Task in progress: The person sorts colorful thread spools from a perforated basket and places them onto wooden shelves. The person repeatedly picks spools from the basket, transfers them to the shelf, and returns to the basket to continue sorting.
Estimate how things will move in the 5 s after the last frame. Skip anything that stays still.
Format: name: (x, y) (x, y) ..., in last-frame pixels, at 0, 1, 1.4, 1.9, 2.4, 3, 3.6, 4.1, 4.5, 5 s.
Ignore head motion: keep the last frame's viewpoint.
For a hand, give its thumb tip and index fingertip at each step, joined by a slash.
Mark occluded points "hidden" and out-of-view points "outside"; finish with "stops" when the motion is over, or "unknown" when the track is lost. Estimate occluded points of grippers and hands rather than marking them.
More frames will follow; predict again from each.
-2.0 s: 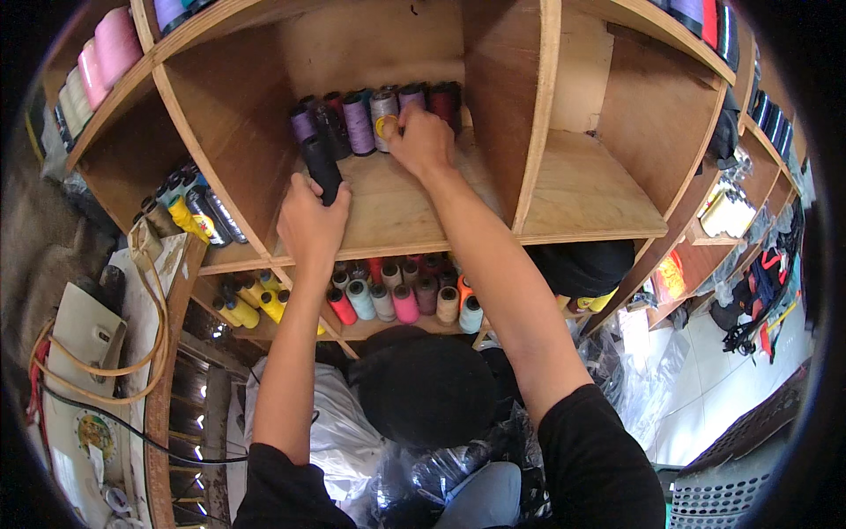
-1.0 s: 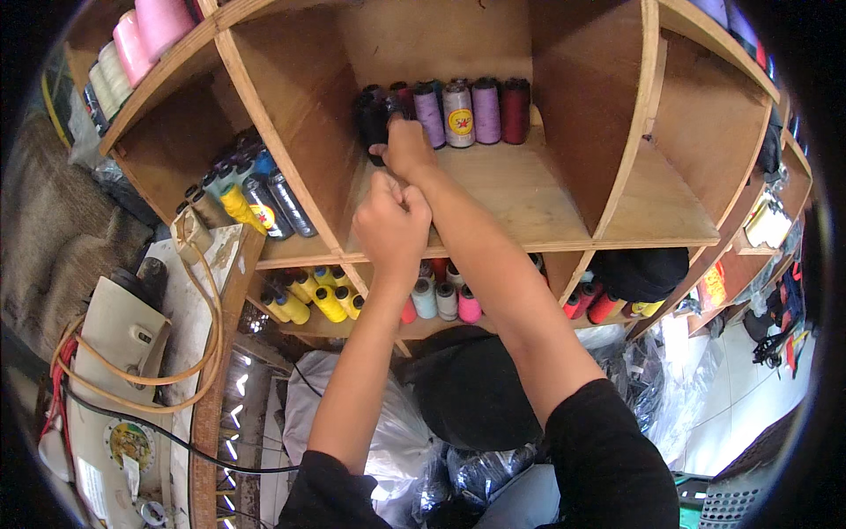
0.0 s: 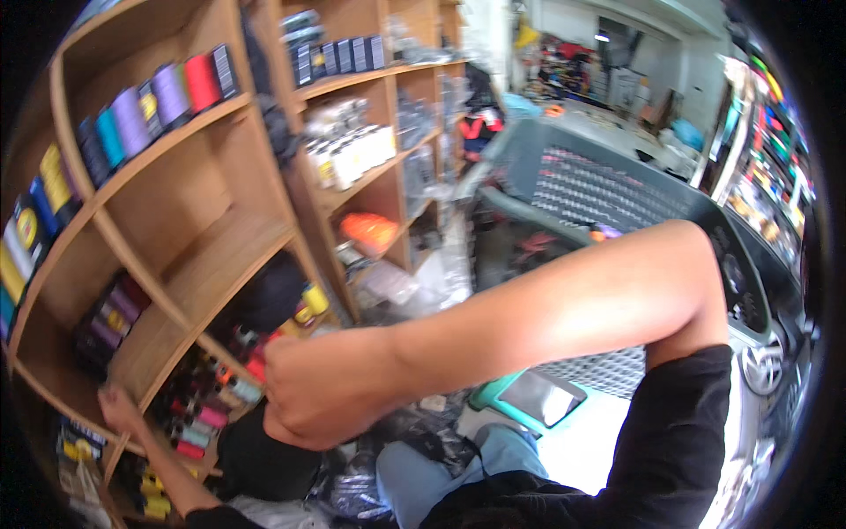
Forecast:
tan thread spool: hidden (647, 265) (634, 274) (636, 274) (632, 276) (660, 292) stops
bright red thread spool: hidden (605, 287) (605, 287) (605, 287) (605, 287) (605, 287) (605, 287) (619, 288) (627, 277) (612, 260)
light pink thread spool: hidden (623, 254) (623, 254) (623, 254) (616, 246) (607, 235) (614, 233) stops
maroon wrapped thread spool: hidden (595, 289) hidden hidden hidden (617, 248) (606, 198) stops
left hand: (109, 387)/(108, 393) (621, 151)/(613, 136) (568, 300)/(561, 267) (574, 310)/(571, 292) (564, 315)/(564, 301) (557, 254)/(546, 259) (569, 289)/(573, 267) (599, 299)/(624, 284) (612, 289)/(621, 284) (606, 269)/(582, 249)
right hand: (306, 409)/(302, 393) (660, 277)/(658, 260) (629, 298)/(621, 276) (629, 292)/(616, 260) (621, 306)/(614, 277) (620, 304)/(632, 296) (614, 292)/(619, 290) (645, 289)/(647, 277) stops

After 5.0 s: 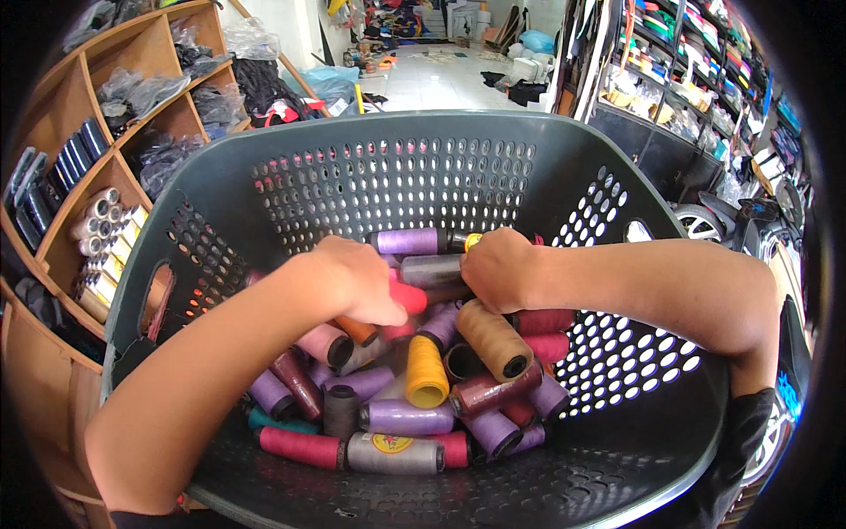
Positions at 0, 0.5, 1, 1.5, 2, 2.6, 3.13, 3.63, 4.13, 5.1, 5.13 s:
bright red thread spool: (403, 298) (348, 284) (327, 306) (309, 294) (360, 280) stops
crimson thread spool: hidden hidden (427, 228) (427, 236) (428, 231) (442, 239) hidden hidden hidden hidden hidden
dark pink thread spool: hidden hidden hidden hidden hidden (356, 259) (303, 272) (296, 284) stops
left hand: (391, 322)/(353, 295) (325, 289)/(335, 254) (307, 290)/(322, 252) (298, 285)/(300, 243) (364, 277)/(352, 221) (328, 277)/(321, 252) (282, 249)/(277, 236) (357, 319)/(350, 294) (399, 394)/(418, 358) (414, 396)/(422, 366) (416, 388)/(424, 360)
right hand: (487, 293)/(491, 277) (470, 261)/(465, 242) (438, 239)/(438, 205) (432, 251)/(442, 214) (436, 243)/(438, 210) (435, 262)/(433, 213) (503, 269)/(500, 248) (513, 272)/(520, 265) (494, 298)/(514, 282) (501, 267)/(503, 248) (491, 269)/(497, 247)

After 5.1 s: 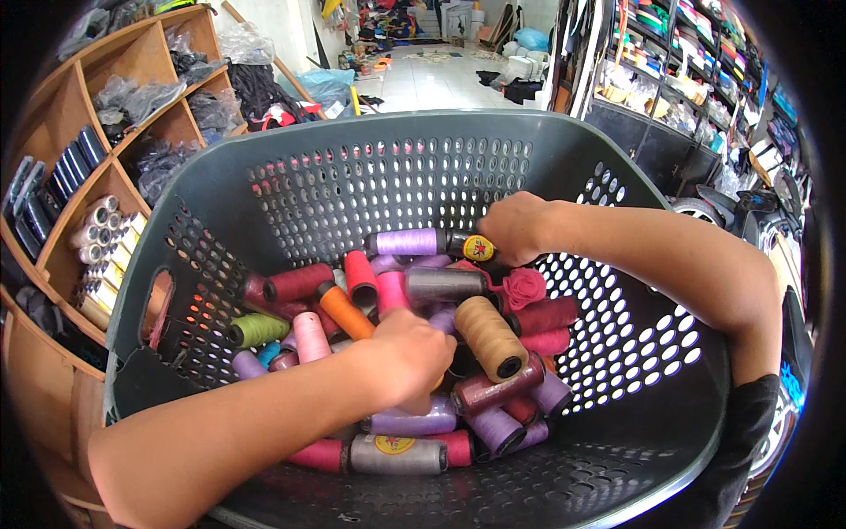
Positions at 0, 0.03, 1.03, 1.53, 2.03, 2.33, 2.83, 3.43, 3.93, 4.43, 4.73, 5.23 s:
yellow thread spool: (432, 380) (432, 378) (413, 341) (413, 341) (354, 354) (363, 352) (338, 329) (345, 333) (341, 333) (338, 328) (335, 328) (334, 318)
pink spool with loose tangled thread: (522, 287) (522, 287) (536, 284) (536, 284) (541, 279) (529, 278) (494, 269) (478, 256) (446, 254) (440, 205) (470, 201) (475, 214)
left hand: (418, 390)/(426, 360) (419, 382)/(428, 353) (379, 356)/(393, 317) (379, 360)/(391, 320) (353, 336)/(357, 295) (352, 341)/(354, 295) (327, 319)/(327, 271) (330, 320)/(327, 274) (330, 313)/(326, 282) (334, 308)/(327, 280) (332, 310)/(326, 276) (327, 297)/(329, 248)
right hand: (503, 259)/(505, 241) (493, 262)/(499, 240) (542, 301)/(528, 279) (559, 300)/(541, 283) (561, 292)/(542, 279) (544, 300)/(525, 281) (511, 285)/(509, 267) (481, 285)/(470, 249) (459, 279)/(451, 250) (453, 231)/(454, 190) (485, 217)/(475, 180) (491, 231)/(484, 196)

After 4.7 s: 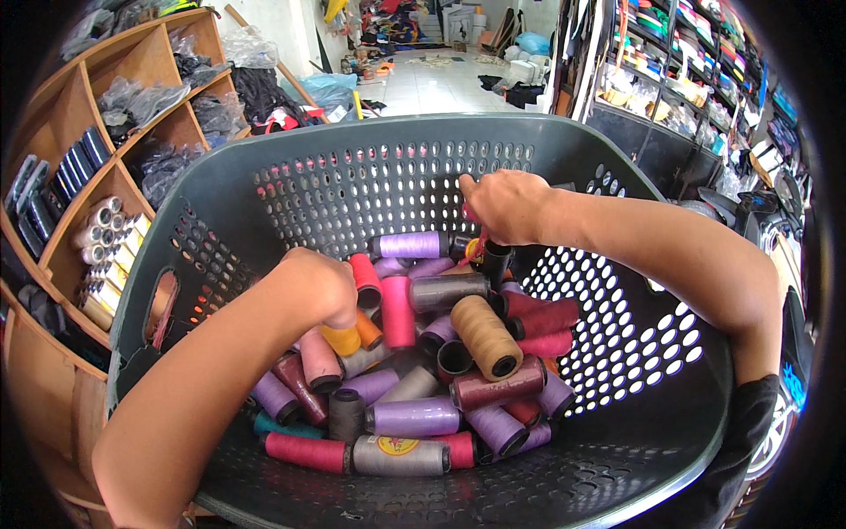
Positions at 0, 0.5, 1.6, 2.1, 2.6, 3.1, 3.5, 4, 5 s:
tan thread spool: (486, 337) (486, 337) (486, 337) (486, 337) (486, 337) (476, 341) (422, 386) (421, 410) (392, 342)
yellow thread spool: (340, 336) (339, 324) hidden (317, 292) (289, 259) (291, 283) stops
pink spool with loose tangled thread: (473, 212) (478, 224) hidden hidden hidden hidden (473, 286) stops
dark grey thread spool: (346, 414) (346, 414) (346, 414) (346, 414) (346, 414) (346, 414) (346, 414) (346, 414) (342, 288)
orange thread spool: (366, 329) (366, 329) (366, 329) (366, 329) (363, 337) (365, 344) hidden hidden (337, 333)
left hand: (336, 318)/(330, 284) (331, 305)/(333, 256) (346, 367)/(353, 332) (306, 308)/(315, 277) (362, 352)/(354, 292) (363, 322)/(380, 297) (373, 384)/(385, 349) (325, 422)/(363, 390) (358, 301)/(355, 268)
right hand: (488, 227)/(477, 190) (493, 241)/(486, 206) (398, 255)/(398, 242) (461, 284)/(458, 276) (526, 300)/(501, 287) (485, 325)/(443, 301) (469, 382)/(420, 306) (464, 430)/(419, 388) (441, 288)/(430, 247)

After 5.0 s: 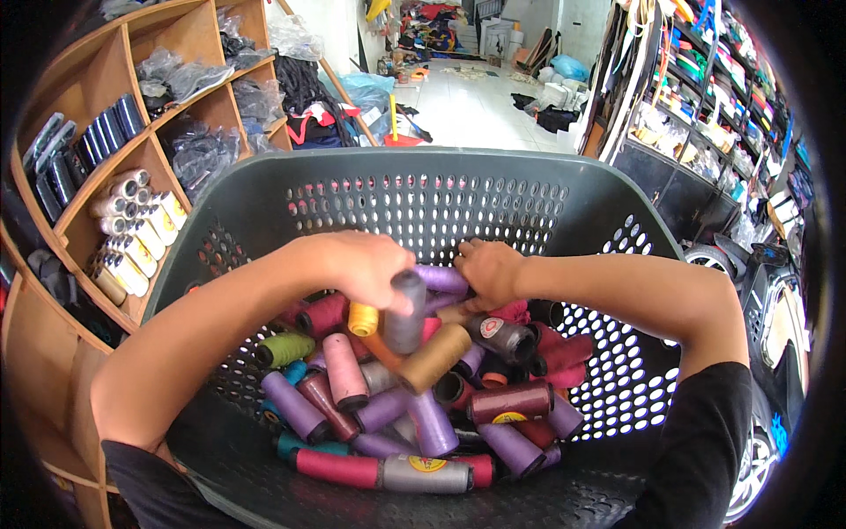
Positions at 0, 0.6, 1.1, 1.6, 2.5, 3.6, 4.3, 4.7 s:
yellow thread spool: (364, 316) (374, 289) (364, 267) (344, 278) stops
white thread spool: hidden hidden hidden hidden hidden (446, 369) (383, 364) (386, 351)
left hand: (400, 316)/(396, 282) (388, 331)/(379, 272) (347, 310)/(366, 289) (358, 359)/(366, 317) (352, 350)/(365, 315) (445, 378)/(432, 339) (345, 358)/(372, 338) (355, 348)/(364, 335)
right hand: (471, 309)/(465, 269) (470, 322)/(467, 286) (472, 322)/(468, 279) (433, 451)/(419, 439) (412, 440)/(411, 428) (449, 361)/(456, 322) (453, 446)/(439, 426) (452, 451)/(456, 438)

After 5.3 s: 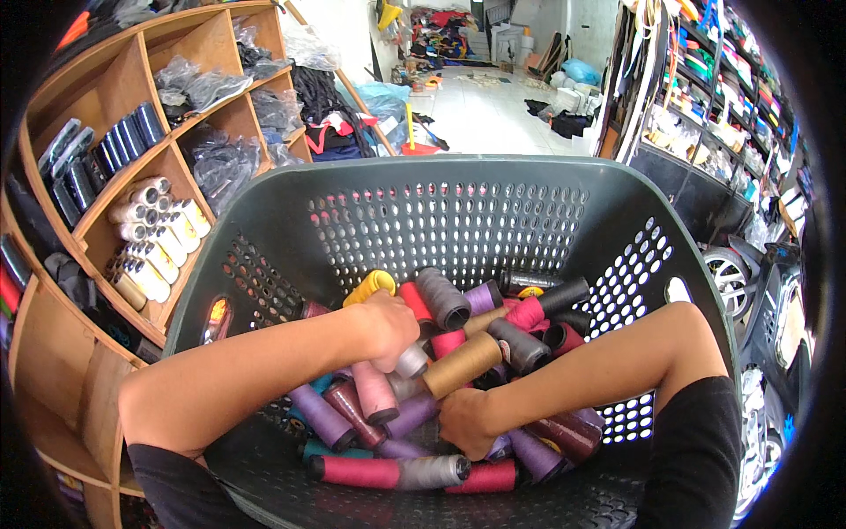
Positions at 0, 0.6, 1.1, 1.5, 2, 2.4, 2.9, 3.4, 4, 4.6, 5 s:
white thread spool: (410, 360) (410, 360) (410, 359) (404, 355) (400, 316) (419, 274) (405, 286) (410, 261) (426, 273) (414, 266) (413, 276)
black wrapped spool with Royal label: hidden hidden hidden (461, 389) (496, 354) (479, 393) (487, 369) (466, 247) (467, 273) stops
left hand: (381, 355)/(388, 341) (382, 358)/(388, 343) (379, 355)/(387, 340) (378, 352)/(385, 340) (377, 319)/(394, 307) (399, 306)/(402, 273) (376, 295)/(394, 263) (424, 289)/(412, 250) (436, 298)/(434, 258) (413, 281)/(426, 240) (410, 288)/(430, 250)
right hand: (473, 449)/(468, 434) (490, 461)/(466, 451) (488, 450)/(463, 426) (472, 412)/(460, 375) (489, 304)/(478, 291) (513, 401)/(509, 360) (495, 381)/(481, 328) (464, 254)/(473, 201) (479, 273)/(468, 228) (486, 267)/(469, 226) (482, 265)/(471, 228)

